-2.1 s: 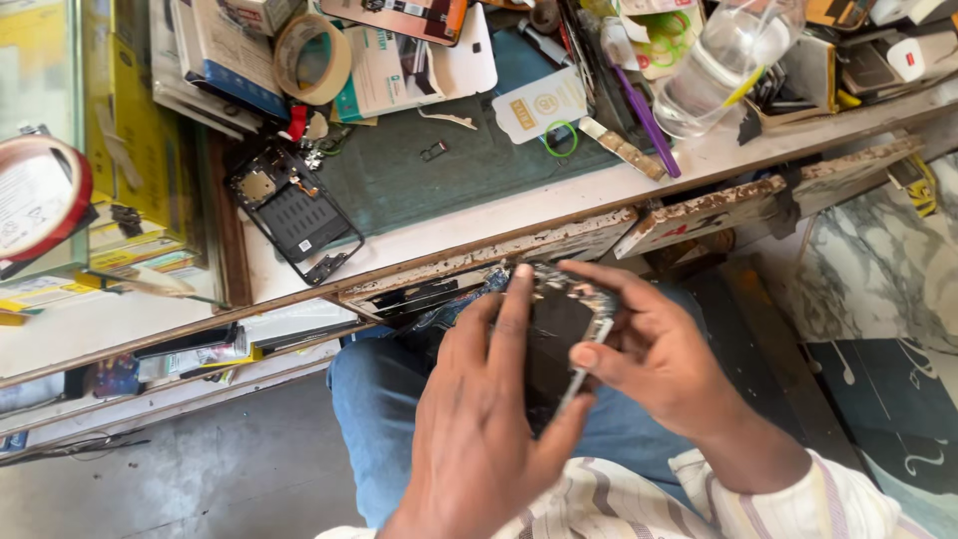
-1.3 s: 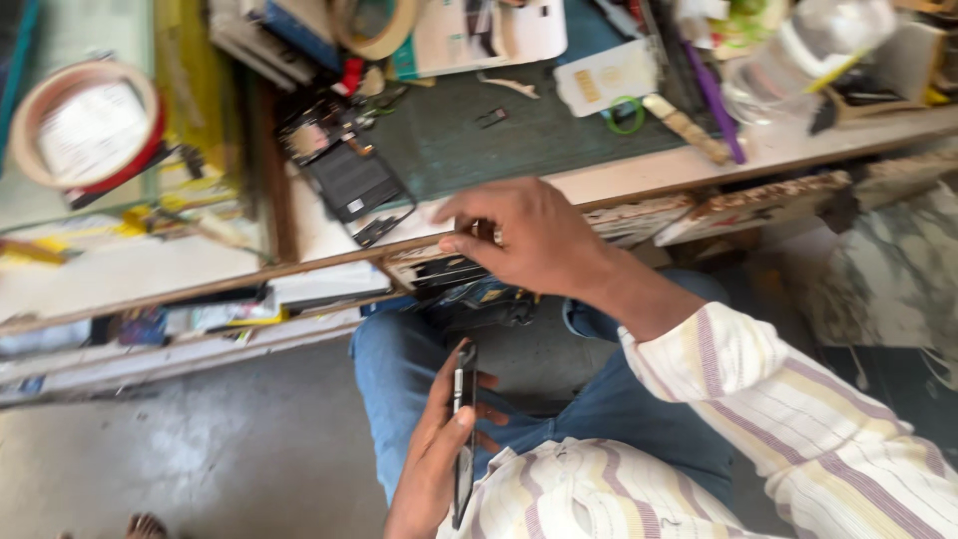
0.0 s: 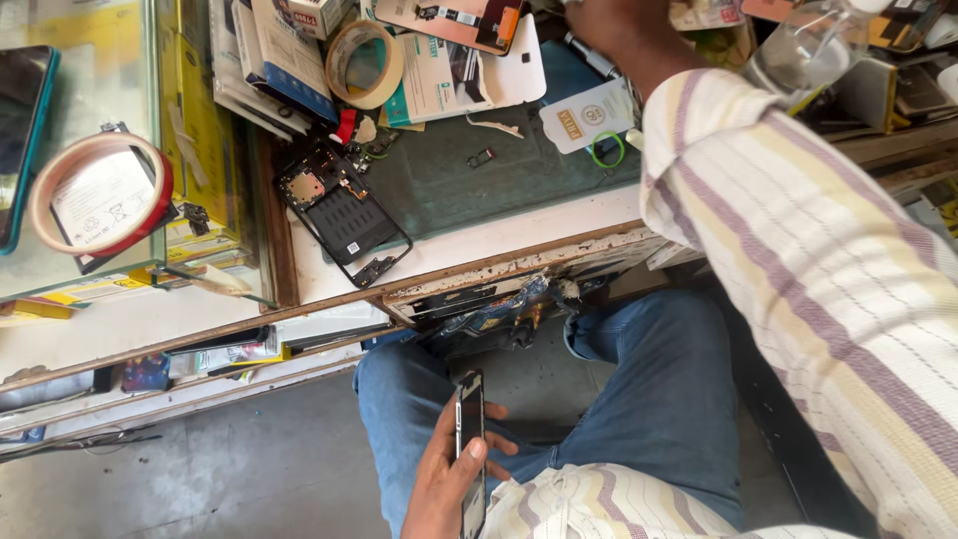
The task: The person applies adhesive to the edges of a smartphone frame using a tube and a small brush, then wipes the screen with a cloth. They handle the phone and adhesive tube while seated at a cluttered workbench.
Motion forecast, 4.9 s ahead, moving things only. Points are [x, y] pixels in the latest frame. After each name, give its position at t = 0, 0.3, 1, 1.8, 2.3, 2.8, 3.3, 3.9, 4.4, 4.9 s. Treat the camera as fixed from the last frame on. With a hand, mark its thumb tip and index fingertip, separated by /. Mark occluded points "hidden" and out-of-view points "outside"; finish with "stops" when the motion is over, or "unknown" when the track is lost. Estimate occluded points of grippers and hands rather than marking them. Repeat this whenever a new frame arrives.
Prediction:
smartphone frame with silver and black face: [472, 454] [478, 426] [554, 450] [533, 442] [511, 439] [505, 441] [499, 427] [571, 430] [530, 427] [509, 413]
white and red adhesive tube: hidden [609, 17] [601, 387] [576, 380] [572, 373] [561, 373] [553, 364] [585, 359] [640, 337] [647, 345]
small white tube cap: hidden hidden [632, 362] [600, 363] [611, 357] [604, 349] [645, 164] stops
left hand: [479, 439]/[475, 389] [507, 438]/[491, 365] [567, 471]/[587, 401] [542, 451]/[560, 383] [513, 441]/[544, 384] [504, 446]/[537, 375] [497, 431]/[525, 359] [586, 444]/[603, 384] [521, 411]/[552, 357] [485, 398]/[528, 340]

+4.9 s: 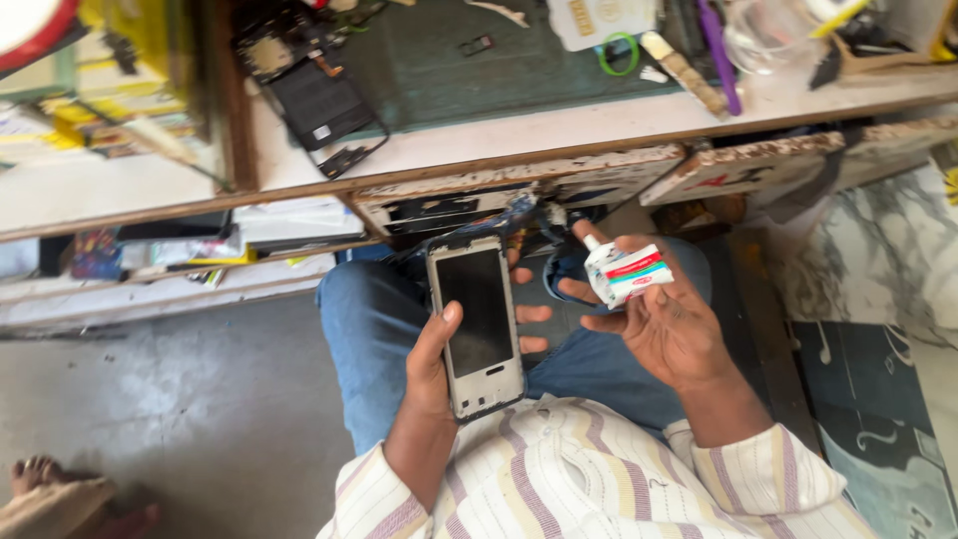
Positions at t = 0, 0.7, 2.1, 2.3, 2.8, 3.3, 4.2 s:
smartphone frame with silver and black face: [476, 326] [465, 315] [493, 322] [511, 338] [531, 347] [505, 353] [480, 343]
white and red adhesive tube: [626, 271] [619, 288] [629, 294] [600, 335] [549, 361] [591, 225] [486, 86]
left hand: [452, 306]/[504, 257] [395, 279]/[488, 243] [437, 275]/[517, 262] [469, 277]/[540, 270] [495, 285]/[565, 273] [466, 291]/[541, 284] [424, 295]/[508, 287]
right hand: [653, 283]/[620, 238] [626, 292]/[616, 272] [627, 312]/[633, 289] [602, 353]/[603, 323] [558, 378]/[554, 354] [591, 252]/[616, 209] [593, 248]/[594, 249]

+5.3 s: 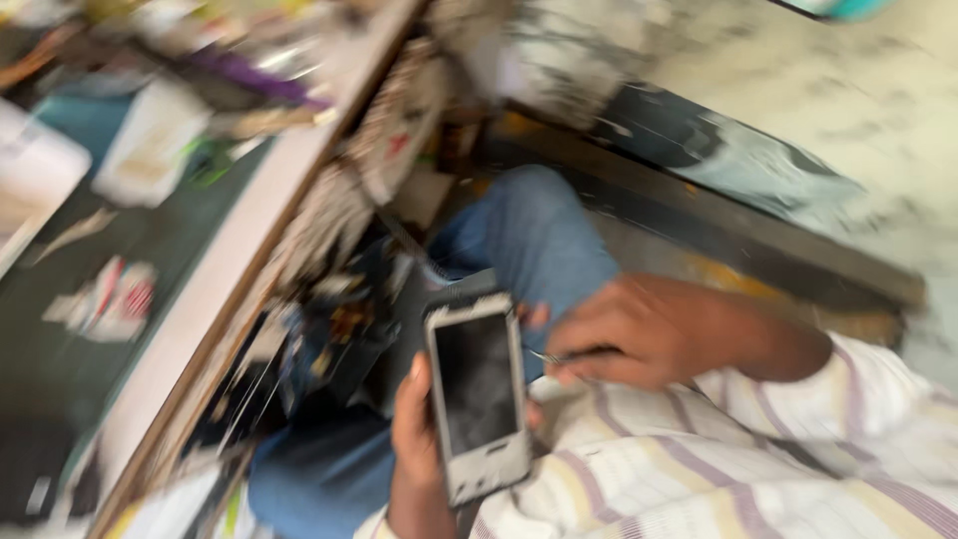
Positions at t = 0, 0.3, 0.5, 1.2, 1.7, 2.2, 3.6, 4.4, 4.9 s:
smartphone frame with silver and black face: [479, 397] [400, 416] [314, 435] [354, 435] [360, 428] [404, 369] [379, 372] [391, 357] [394, 350]
metal tweezers on a cord: [576, 355] [618, 256] [669, 197] [535, 197] [493, 228] [485, 199] [382, 414] [405, 462] [392, 446]
left hand: [412, 355]/[501, 317] [324, 380]/[427, 325] [220, 431]/[321, 340] [279, 465]/[303, 399] [253, 453]/[321, 349] [316, 372]/[339, 288] [287, 367]/[320, 301] [315, 348]/[351, 288] [321, 344]/[358, 285]
right hand: [570, 378]/[555, 362] [625, 278]/[607, 270] [668, 212]/[647, 200] [554, 213]/[519, 184] [504, 228]/[490, 216] [467, 198]/[460, 202] [396, 414]/[370, 411] [397, 481]/[385, 471] [383, 464]/[375, 451]

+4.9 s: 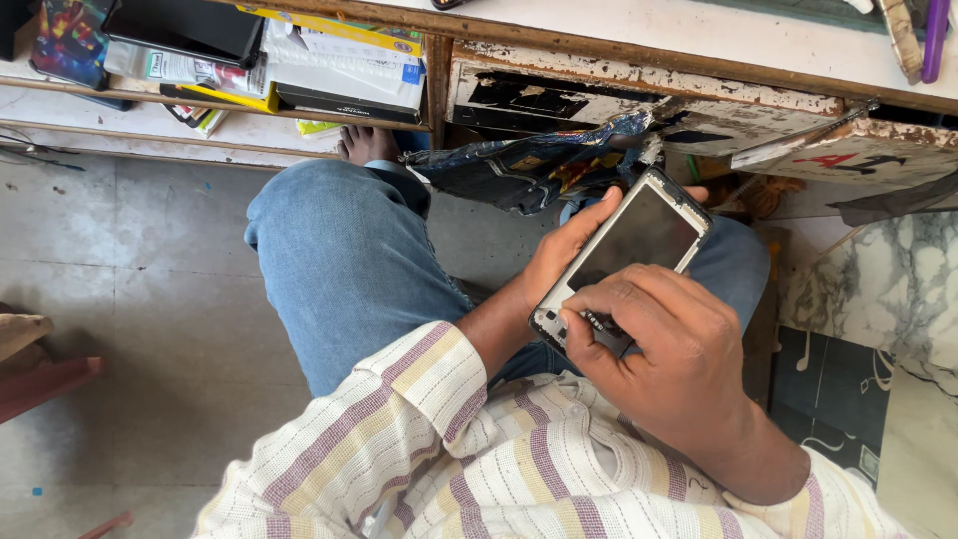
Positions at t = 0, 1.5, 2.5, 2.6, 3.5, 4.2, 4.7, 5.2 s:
smartphone frame with silver and black face: [624, 262] [616, 293] [614, 277] [619, 286] [612, 280] [671, 261] [642, 268] [649, 267]
metal tweezers on a cord: [596, 320] [700, 185] [630, 343] [619, 344] [673, 324] [723, 252] [706, 252] [713, 252]
left hand: [612, 184]/[685, 200] [601, 207]/[671, 258] [623, 187]/[700, 209] [636, 202]/[709, 233] [616, 193]/[686, 219] [674, 332]/[662, 185] [666, 331]/[667, 189] [665, 332]/[661, 190]
right hand: [568, 316]/[582, 303] [690, 177]/[701, 170] [605, 345]/[603, 326] [594, 345]/[593, 327] [672, 386]/[660, 373] [704, 264]/[712, 232] [672, 243]/[686, 224] [685, 253]/[705, 229]

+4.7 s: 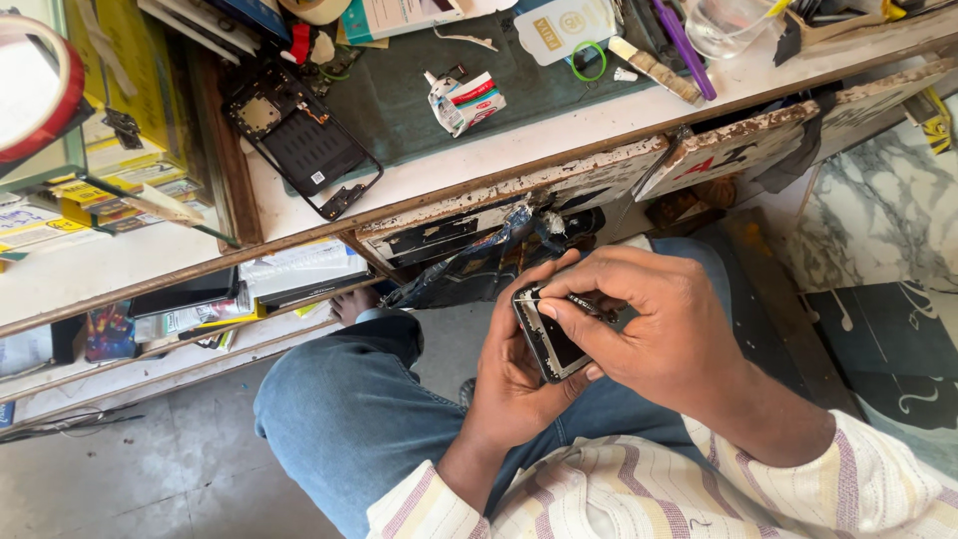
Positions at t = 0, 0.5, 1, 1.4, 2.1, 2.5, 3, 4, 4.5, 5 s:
smartphone frame with silver and black face: [557, 329] [561, 327] [559, 329] [560, 329] [567, 322] [571, 316] [568, 313] [577, 323] [575, 322] [581, 327]
metal tweezers on a cord: [581, 304] [587, 302] [588, 301] [576, 303] [624, 288] [659, 259] [706, 239] [672, 259] stops
left hand: [600, 372]/[547, 262] [599, 374]/[541, 266] [598, 368]/[520, 284] [596, 363]/[519, 288] [604, 366]/[519, 290] [598, 374]/[507, 293] [589, 370]/[496, 297] [598, 377]/[507, 304] [598, 380]/[503, 306] [600, 384]/[512, 310]
right hand: [553, 307]/[556, 290] [569, 310]/[570, 288] [553, 307]/[557, 290] [542, 312]/[553, 258] [584, 289]/[601, 232] [623, 261]/[644, 216] [682, 238]/[714, 193] [641, 257]/[651, 216] [647, 257]/[662, 216] [639, 256]/[653, 214]

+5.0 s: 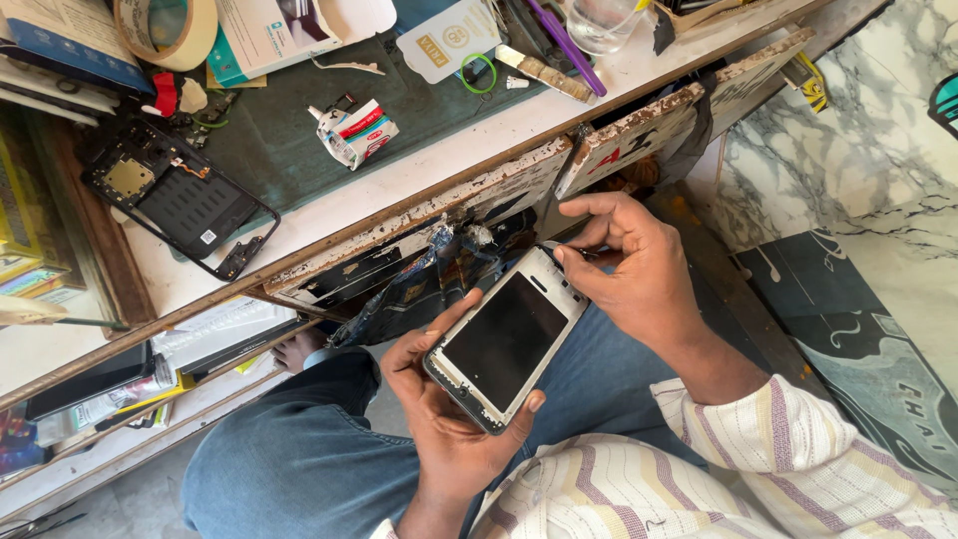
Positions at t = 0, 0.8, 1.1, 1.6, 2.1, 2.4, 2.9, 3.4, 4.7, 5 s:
smartphone frame with silver and black face: [509, 337] [502, 342] [513, 320] [503, 328] [505, 357] [500, 351] [501, 352] [504, 392] [496, 362] [488, 355]
metal tweezers on a cord: [590, 253] [550, 306] [512, 359] [515, 346] [519, 333] [518, 345] [510, 368] [540, 313] [494, 389] [515, 464]
left hand: [538, 390]/[437, 332] [546, 391]/[446, 335] [537, 377]/[458, 322] [533, 381]/[447, 303] [493, 389]/[465, 276] [500, 394]/[471, 281] [497, 405]/[467, 283] [434, 344]/[513, 310] [429, 327]/[479, 280] [423, 321]/[495, 292]
right hand: [558, 253]/[563, 210] [514, 304]/[525, 261] [487, 358]/[495, 319] [529, 357]/[530, 316] [498, 343]/[494, 304] [481, 351]/[473, 313] [483, 388]/[469, 347] [515, 323]/[513, 269] [472, 401]/[475, 375] [489, 485]/[490, 462]

